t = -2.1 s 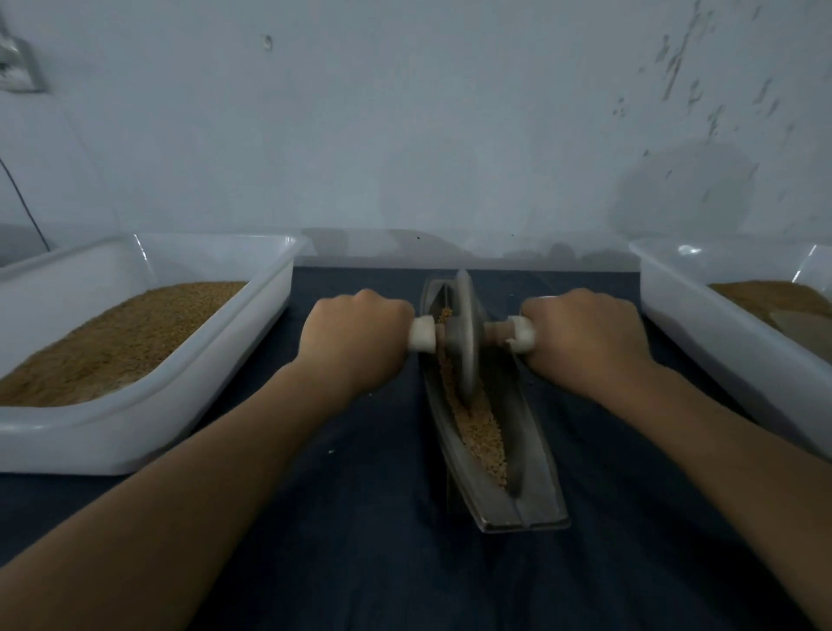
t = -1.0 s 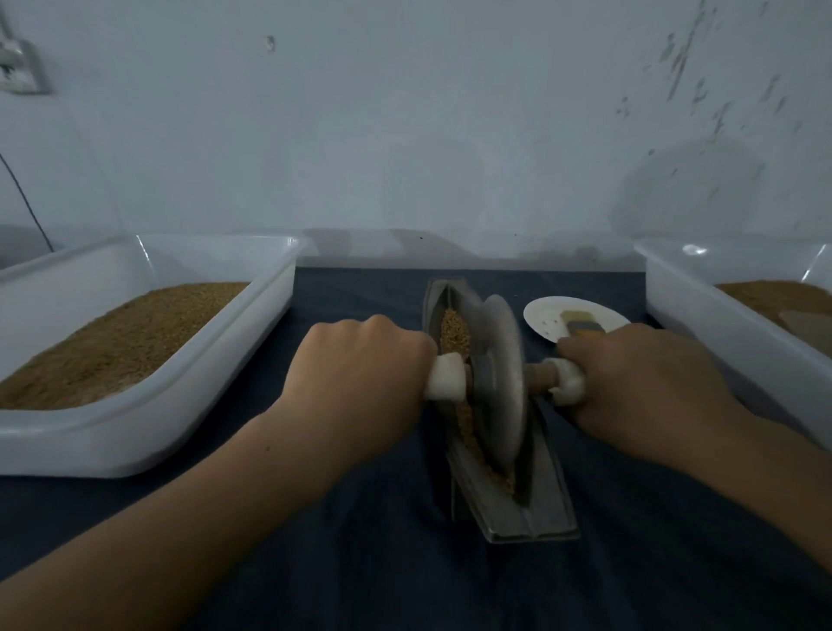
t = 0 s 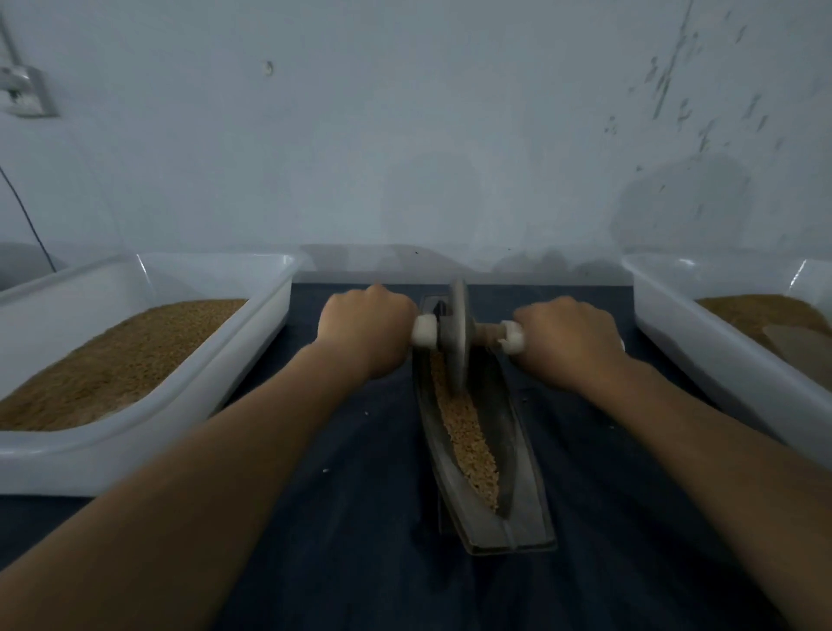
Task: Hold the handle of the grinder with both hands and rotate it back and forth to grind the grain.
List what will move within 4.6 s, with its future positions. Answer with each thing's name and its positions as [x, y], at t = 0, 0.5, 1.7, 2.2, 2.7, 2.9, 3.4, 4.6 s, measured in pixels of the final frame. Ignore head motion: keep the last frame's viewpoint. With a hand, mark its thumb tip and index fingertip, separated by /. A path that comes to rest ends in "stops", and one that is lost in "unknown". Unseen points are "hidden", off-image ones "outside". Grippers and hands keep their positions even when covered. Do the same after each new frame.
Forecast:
metal grinding wheel with handles: [459, 334] [453, 338] [454, 346] [469, 382] [466, 385] [461, 373] [482, 402] [463, 380]
left hand: [396, 333]/[398, 327] [397, 337]/[398, 333] [394, 345]/[395, 339] [386, 400]/[390, 381] [388, 405]/[389, 382] [394, 374]/[393, 364] [383, 420]/[391, 388] [388, 391]/[380, 384]
right hand: [512, 342]/[528, 344] [513, 345]/[526, 341] [511, 353]/[526, 343] [535, 394]/[558, 384] [538, 386]/[558, 384] [521, 370]/[539, 365] [545, 414]/[575, 412] [532, 382]/[551, 375]

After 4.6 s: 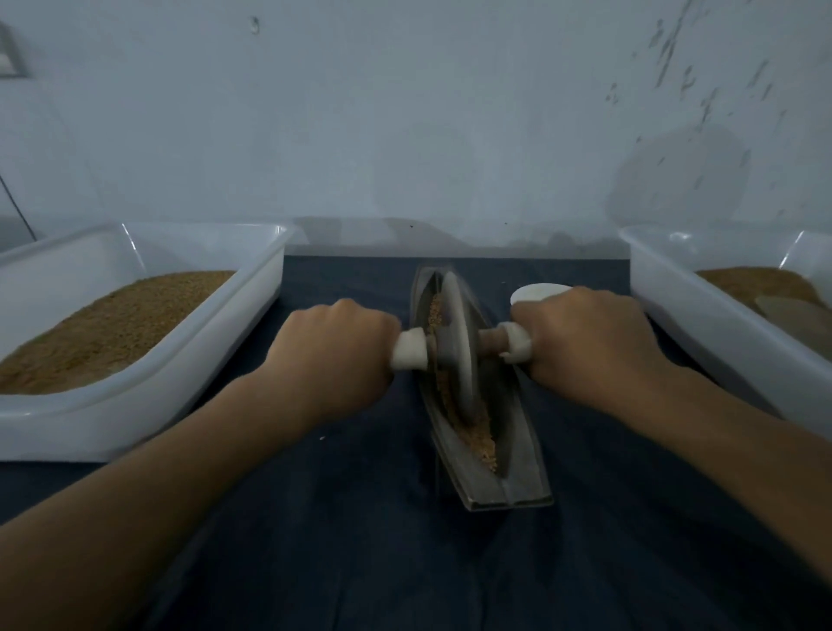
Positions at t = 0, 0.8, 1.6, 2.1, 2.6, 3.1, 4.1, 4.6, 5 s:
metal grinding wheel with handles: [459, 346] [478, 360] [460, 327] [478, 363] [470, 350] [457, 306] [477, 352] [476, 365] [461, 316]
left hand: [384, 358]/[377, 350] [375, 371]/[378, 357] [384, 329]/[381, 327] [379, 377]/[380, 356] [391, 353]/[390, 343] [394, 310]/[395, 304] [390, 350]/[393, 334] [383, 380]/[379, 354] [394, 315]/[389, 310]
right hand: [528, 349]/[547, 341] [548, 375]/[570, 374] [515, 335]/[536, 334] [538, 368]/[567, 362] [529, 356]/[552, 352] [507, 319]/[525, 315] [526, 349]/[552, 352] [547, 379]/[567, 367] [515, 320]/[533, 322]

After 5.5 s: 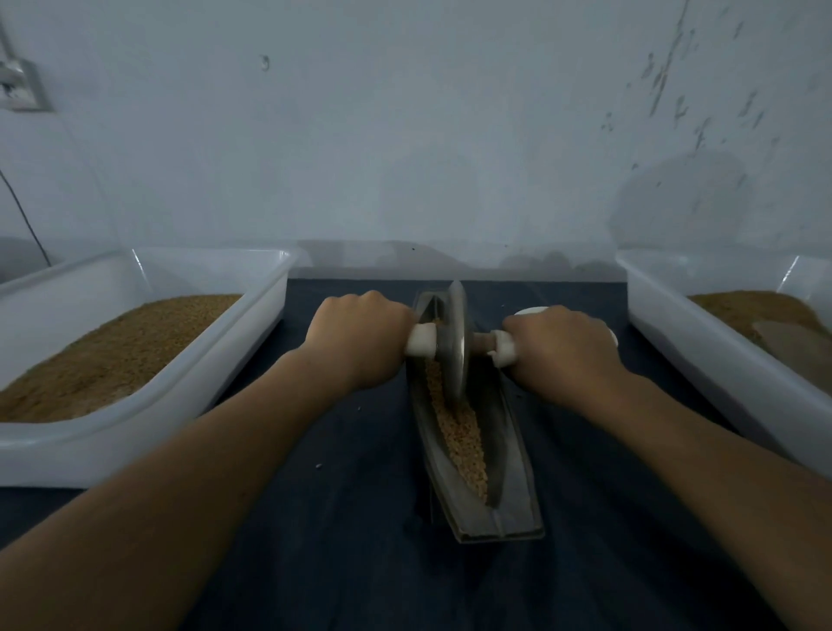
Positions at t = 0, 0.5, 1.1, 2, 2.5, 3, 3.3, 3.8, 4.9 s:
metal grinding wheel with handles: [455, 342] [455, 343] [456, 361] [449, 331] [451, 334] [465, 384] [451, 334] [449, 346] [470, 393]
left hand: [398, 344]/[396, 337] [386, 338]/[381, 338] [387, 362]/[382, 360] [388, 341]/[388, 336] [388, 337]/[388, 334] [382, 385]/[377, 378] [387, 333]/[387, 331] [385, 348]/[384, 348] [364, 410]/[362, 390]
right hand: [508, 356]/[526, 354] [511, 349]/[528, 351] [524, 361]/[544, 359] [509, 339]/[524, 336] [507, 339]/[522, 338] [537, 380]/[560, 377] [514, 338]/[526, 339] [510, 342]/[525, 340] [531, 395]/[555, 390]

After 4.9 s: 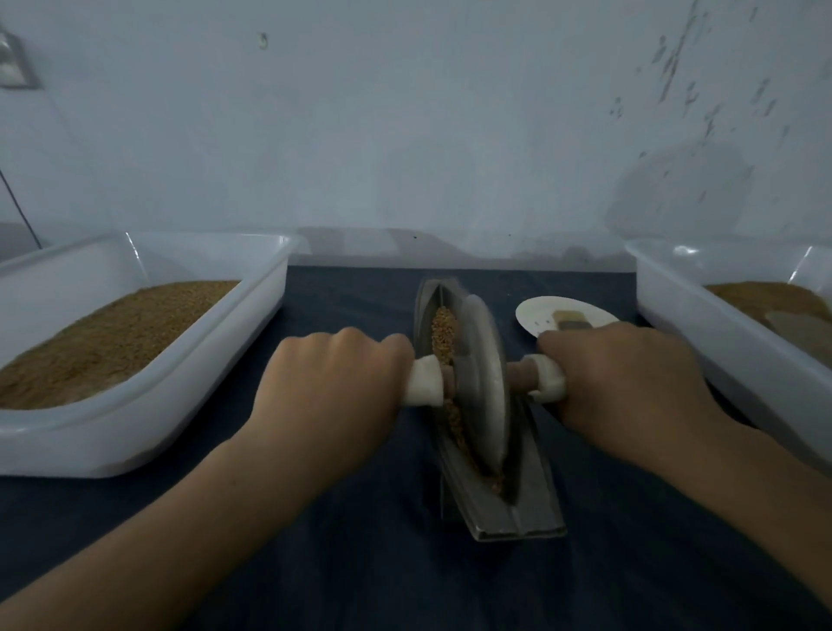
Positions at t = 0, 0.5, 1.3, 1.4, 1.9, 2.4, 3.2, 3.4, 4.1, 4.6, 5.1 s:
metal grinding wheel with handles: [481, 380] [463, 337] [485, 377] [486, 368] [486, 382] [456, 336] [477, 373] [464, 338] [460, 324] [474, 369] [478, 378]
left hand: [370, 397]/[370, 376] [393, 343]/[387, 337] [373, 387]/[373, 370] [374, 381]/[377, 361] [383, 390]/[382, 372] [392, 343]/[385, 342] [383, 383]/[382, 365] [390, 345]/[383, 337] [394, 317]/[390, 314] [392, 382]/[388, 365] [387, 391]/[384, 366]
right hand: [544, 383]/[570, 378] [528, 349]/[550, 350] [545, 385]/[576, 388] [537, 374]/[567, 382] [557, 389]/[587, 385] [526, 338]/[544, 334] [554, 383]/[585, 382] [529, 341]/[551, 342] [515, 324]/[534, 325] [550, 371]/[578, 370] [558, 373]/[587, 374]

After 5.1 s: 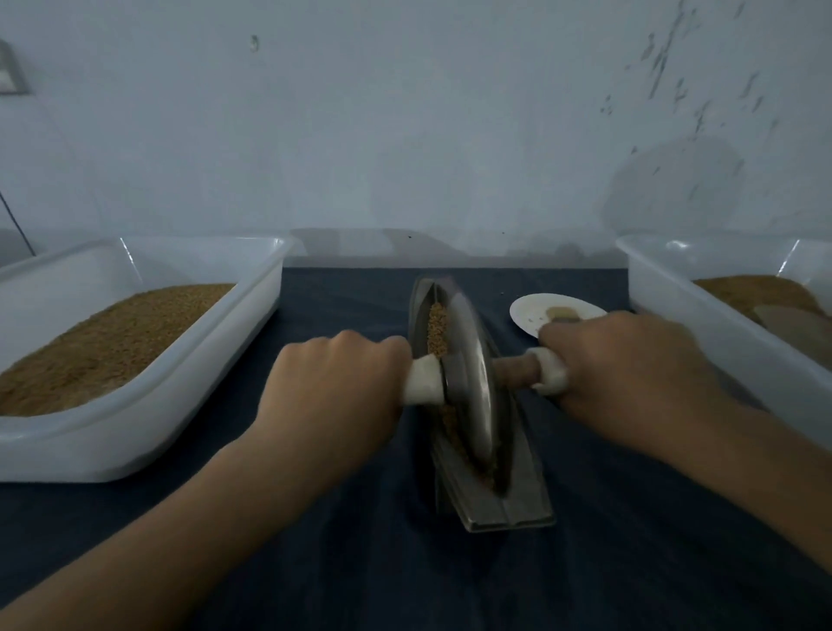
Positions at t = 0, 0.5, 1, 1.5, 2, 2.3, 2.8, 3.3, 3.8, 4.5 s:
metal grinding wheel with handles: [471, 376] [456, 336] [453, 318] [460, 347] [469, 372] [460, 318] [458, 344] [465, 367] [470, 360] [480, 377]
left hand: [382, 391]/[378, 366] [391, 337]/[389, 332] [391, 315]/[389, 312] [382, 352]/[376, 343] [373, 384]/[373, 364] [389, 311]/[389, 308] [383, 340]/[378, 337] [384, 379]/[372, 375] [384, 371]/[380, 355] [378, 392]/[379, 367]
right hand: [549, 370]/[577, 370] [525, 338]/[544, 337] [519, 322]/[533, 323] [534, 347]/[553, 347] [545, 374]/[573, 372] [506, 328]/[517, 328] [524, 340]/[542, 339] [547, 372]/[569, 370] [536, 365]/[562, 369] [543, 385]/[570, 381]

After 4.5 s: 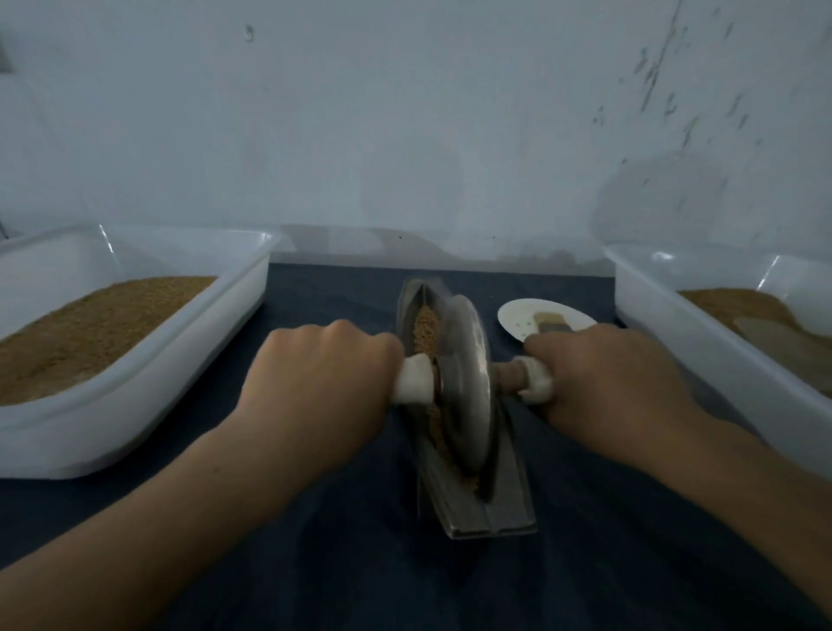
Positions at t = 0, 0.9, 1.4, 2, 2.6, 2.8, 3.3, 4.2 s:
metal grinding wheel with handles: [465, 380] [442, 322] [450, 366] [456, 375] [457, 381] [436, 328] [451, 372] [439, 313]
left hand: [362, 392]/[363, 366] [377, 317]/[375, 313] [365, 375]/[364, 368] [361, 379]/[361, 361] [360, 386]/[359, 369] [374, 331]/[370, 331] [366, 380]/[366, 366] [376, 313]/[373, 306]
right hand: [528, 389]/[556, 387] [498, 331]/[509, 328] [528, 370]/[549, 367] [536, 381]/[560, 377] [542, 396]/[567, 389] [501, 334]/[515, 330] [524, 374]/[544, 365] [493, 323]/[508, 325]

